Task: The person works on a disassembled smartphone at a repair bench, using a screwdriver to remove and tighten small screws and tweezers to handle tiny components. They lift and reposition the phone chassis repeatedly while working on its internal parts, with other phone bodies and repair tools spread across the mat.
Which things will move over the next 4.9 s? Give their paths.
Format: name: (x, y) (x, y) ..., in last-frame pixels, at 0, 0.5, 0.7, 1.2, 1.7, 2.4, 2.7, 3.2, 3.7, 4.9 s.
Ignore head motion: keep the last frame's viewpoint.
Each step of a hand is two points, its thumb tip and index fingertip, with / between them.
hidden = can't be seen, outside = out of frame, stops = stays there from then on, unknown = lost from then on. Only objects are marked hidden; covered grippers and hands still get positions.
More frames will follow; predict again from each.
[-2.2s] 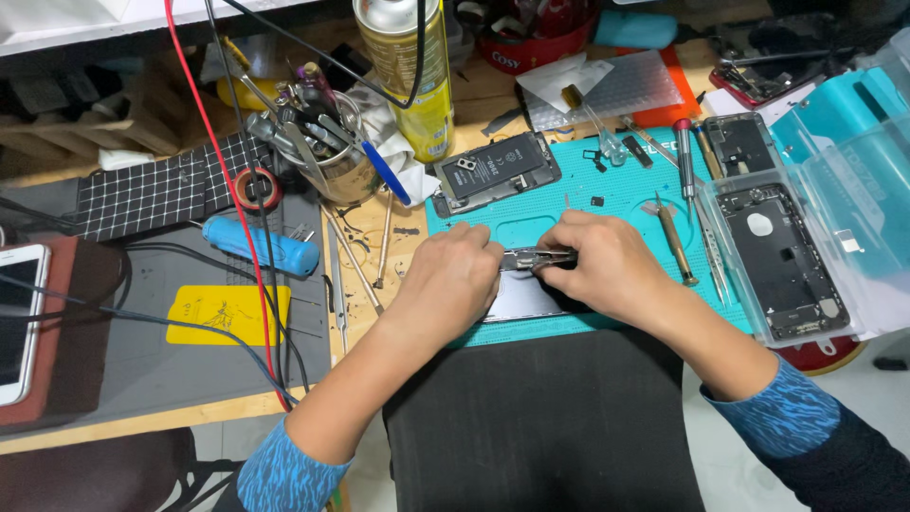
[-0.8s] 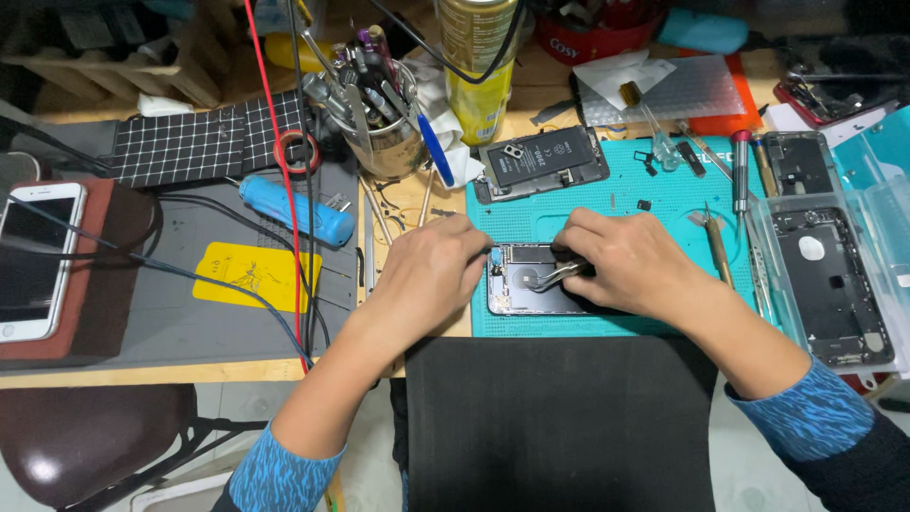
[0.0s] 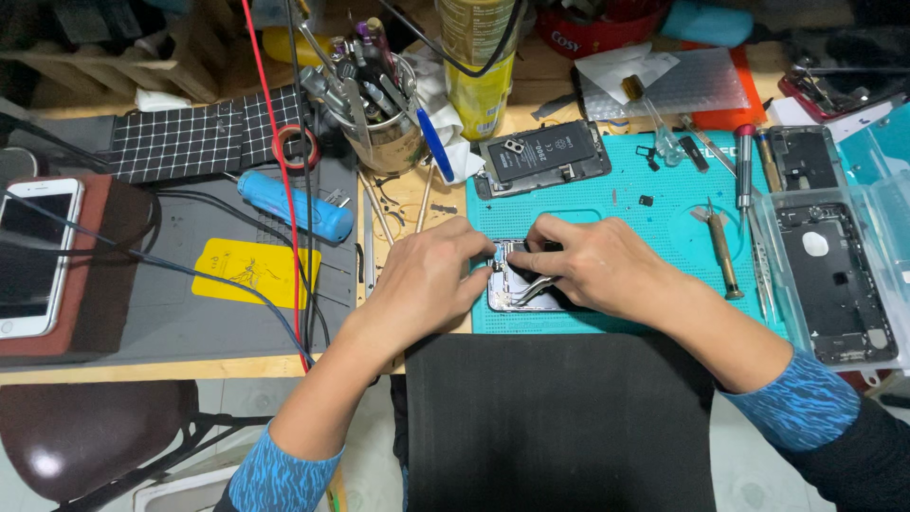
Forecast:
open black phone chassis with logic board: (555, 279) (555, 279) (555, 279) (555, 279) (555, 279) (555, 279) (555, 279) (555, 279) (605, 294) (603, 246)
curved metal tweezers: (537, 289) (573, 246) (577, 254) (530, 275) (522, 269) (521, 279) (529, 268) (607, 242) (624, 244) (641, 227)
left hand: (488, 272)/(485, 254) (483, 261)/(486, 236) (490, 278)/(486, 262) (484, 288)/(487, 270) (484, 292)/(485, 275) (489, 290)/(490, 276) (488, 288)/(487, 275) (509, 272)/(501, 261) (531, 268)/(526, 251) (592, 210)/(607, 190)
right hand: (559, 274)/(508, 256) (563, 252)/(550, 225) (570, 262)/(557, 242) (540, 296)/(518, 275) (528, 293)/(512, 278) (523, 296)/(520, 279) (530, 285)/(516, 267) (607, 266)/(603, 233) (613, 275)/(623, 244) (617, 195)/(621, 161)

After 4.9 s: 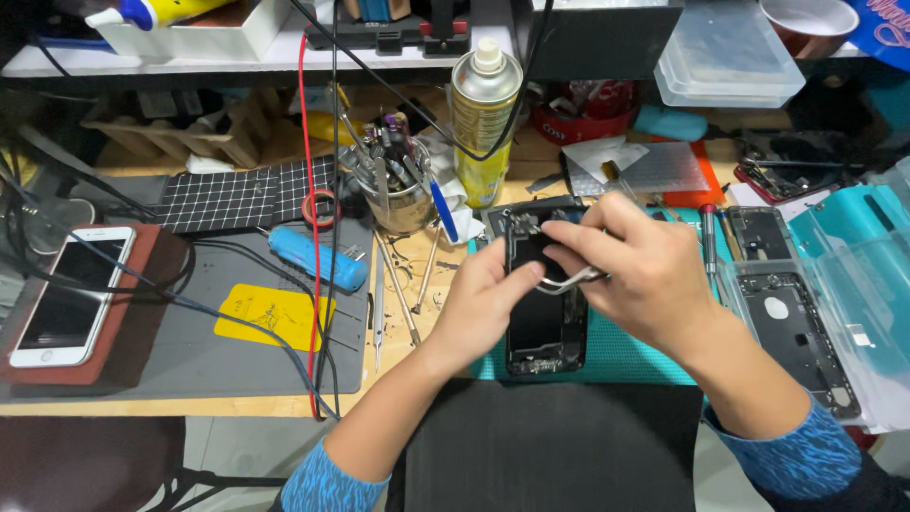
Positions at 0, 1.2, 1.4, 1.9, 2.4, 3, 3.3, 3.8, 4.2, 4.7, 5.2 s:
open black phone chassis with logic board: (546, 296) (543, 334) (542, 336) (532, 319) (529, 311) (529, 305) (519, 306) (506, 278) (504, 281) (496, 291) (497, 300)
curved metal tweezers: (572, 280) (558, 322) (557, 334) (658, 260) (625, 266) (625, 265) (619, 279) (573, 292) (570, 274) (564, 303) (567, 305)
left hand: (541, 267)/(553, 251) (539, 308)/(551, 295) (537, 308)/(549, 299) (519, 268)/(537, 269) (527, 268)/(541, 260) (546, 289)/(554, 278) (542, 279)/(544, 264) (500, 256)/(501, 243) (483, 265)/(494, 243) (467, 282)/(483, 259) (469, 294)/(480, 279)
right hand: (553, 254)/(553, 228) (549, 282)/(549, 263) (555, 297)/(535, 267) (599, 242)/(595, 219) (570, 286)/(570, 286) (569, 282)/(569, 281) (561, 295)/(561, 288) (533, 304)/(555, 268) (524, 278)/(549, 251) (513, 296)/(536, 268) (517, 306)/(529, 287)

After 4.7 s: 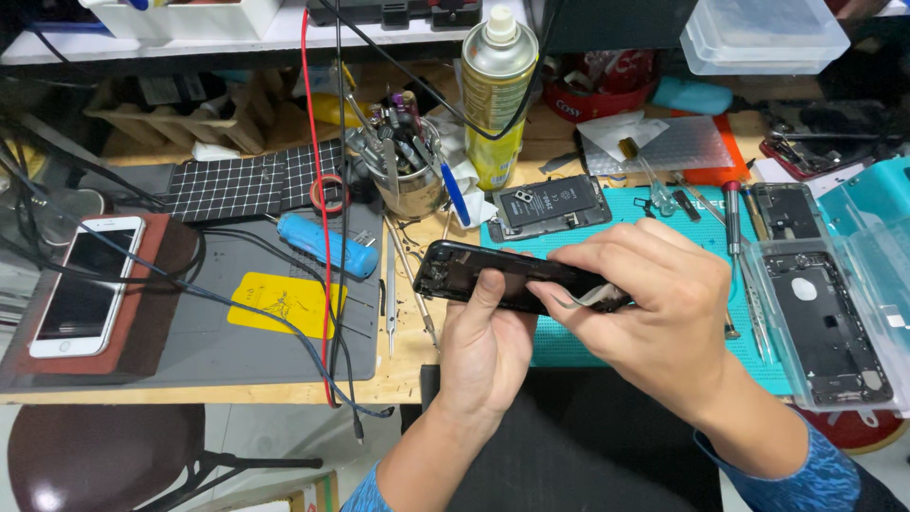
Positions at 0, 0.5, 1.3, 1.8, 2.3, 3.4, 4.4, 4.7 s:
open black phone chassis with logic board: (515, 280) (514, 290) (508, 284) (510, 279) (509, 280) (498, 253) (541, 299) (538, 297)
curved metal tweezers: (597, 296) (602, 296) (603, 274) (599, 271) (593, 268) (606, 256) (633, 243) (635, 247)
left hand: (488, 273)/(503, 248) (491, 286)/(501, 269) (491, 270)/(490, 254) (499, 264)/(497, 250) (503, 266)/(501, 255) (496, 220)/(492, 209) (565, 264)/(561, 242) (564, 260)/(560, 238)
right hand: (540, 288)/(566, 258) (545, 299)/(557, 279) (547, 296)/(551, 273) (547, 294)/(550, 275) (543, 286)/(548, 273) (557, 283)/(560, 285) (578, 255)/(587, 265) (578, 256)/(585, 265)

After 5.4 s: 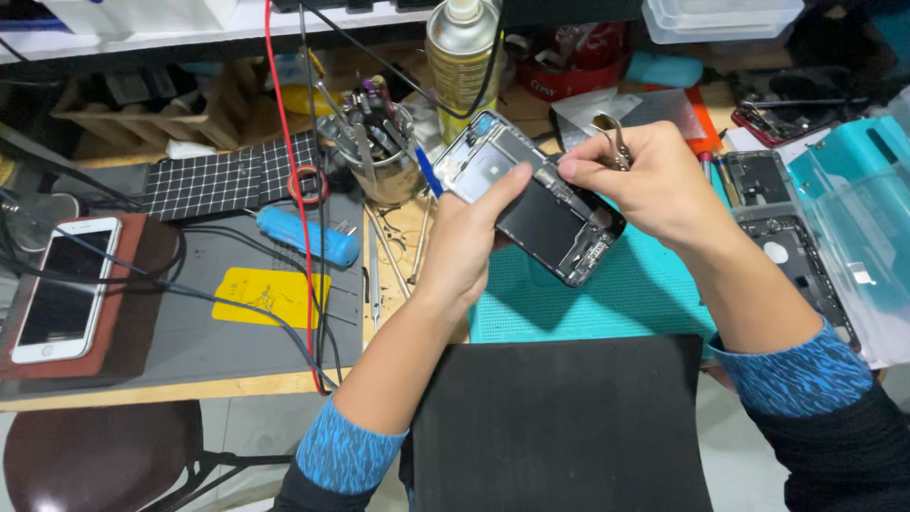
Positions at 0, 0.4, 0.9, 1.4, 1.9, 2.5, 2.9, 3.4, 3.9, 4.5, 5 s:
open black phone chassis with logic board: (529, 198) (423, 264) (405, 282) (452, 280) (476, 276) (494, 258) (471, 252) (473, 256) (491, 240) (501, 229) (504, 239)
curved metal tweezers: (616, 142) (575, 229) (473, 263) (501, 269) (704, 242) (692, 273) stops
brown and brass precision screwdriver: (727, 182) (727, 182) (727, 182) (727, 182) (727, 182) (729, 152) (757, 101) (627, 239) (660, 240) (674, 222) (695, 228)
left hand: (519, 179)/(519, 167) (407, 232)/(421, 219) (373, 237)/(423, 202) (407, 212)/(484, 188) (446, 208)/(508, 193) (466, 197)/(519, 188) (449, 209)/(486, 198) (460, 214)/(486, 200) (477, 203)/(498, 192) (482, 207)/(482, 192) (484, 224)/(492, 210)
right hand: (566, 167)/(560, 167) (567, 245)/(558, 221) (468, 285)/(477, 260) (492, 292)/(487, 273) (695, 268)/(705, 249) (736, 172)/(751, 156) (739, 102)/(767, 99) (612, 247)/(622, 232) (648, 249)/(628, 231) (669, 222)/(665, 207) (687, 229)/(684, 216)

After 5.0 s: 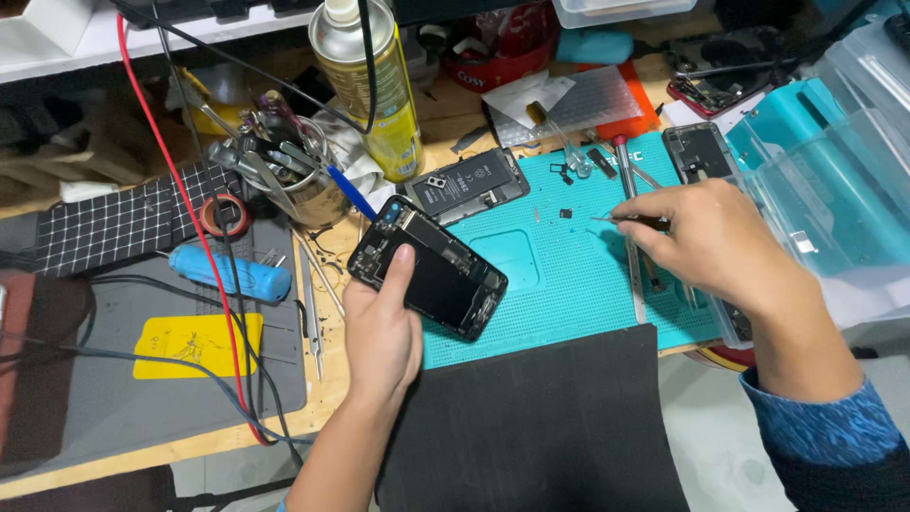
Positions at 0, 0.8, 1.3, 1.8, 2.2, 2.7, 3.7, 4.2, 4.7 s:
open black phone chassis with logic board: (428, 267) (415, 274) (418, 270) (453, 261) (453, 258) (423, 256) (414, 266) stops
brown and brass precision screwdriver: (640, 220) (644, 183) (636, 183) (604, 192) (596, 194) (600, 198) (578, 208) (490, 264) (492, 265)
left hand: (402, 254)/(411, 235) (387, 252)/(348, 203) (417, 254)/(399, 220) (464, 240)/(456, 226) (475, 243)/(467, 229) (435, 232)/(424, 225) (416, 250)/(332, 193) (448, 278)/(425, 261) (445, 276)/(431, 266)
right hand: (626, 231)/(622, 216) (632, 187)/(633, 172) (625, 190)/(623, 175) (593, 209)/(591, 193) (594, 207)/(589, 199) (591, 208)/(585, 195) (576, 215)/(561, 201) (505, 270)/(488, 252) (500, 275)/(483, 259)

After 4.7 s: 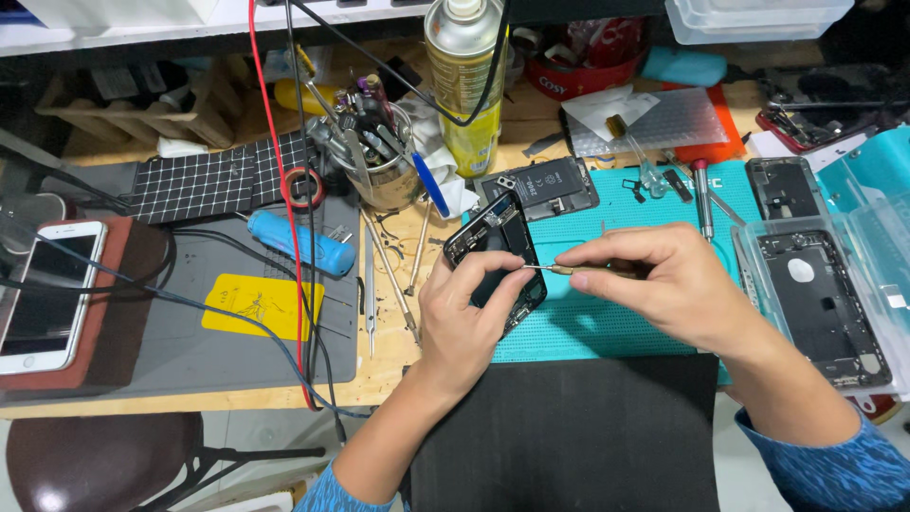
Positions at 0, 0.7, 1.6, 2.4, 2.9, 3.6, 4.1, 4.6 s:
open black phone chassis with logic board: (495, 266) (500, 261) (498, 262) (499, 260) (500, 259) (509, 254) (524, 255) (462, 232)
brown and brass precision screwdriver: (594, 269) (601, 267) (600, 269) (601, 267) (602, 269) (626, 276) (660, 283) (548, 260)
left hand: (525, 274)/(513, 262) (529, 271)/(517, 259) (528, 272)/(517, 260) (526, 273)/(519, 258) (528, 277)/(524, 264) (533, 245)/(423, 152) (554, 251)/(546, 232) (479, 213)/(460, 195)
right hand: (578, 282)/(562, 264) (580, 280)/(563, 262) (579, 281)/(562, 263) (576, 280)/(562, 263) (581, 285)/(566, 267) (606, 281)/(590, 263) (642, 287)/(628, 268) (568, 274)/(568, 255)

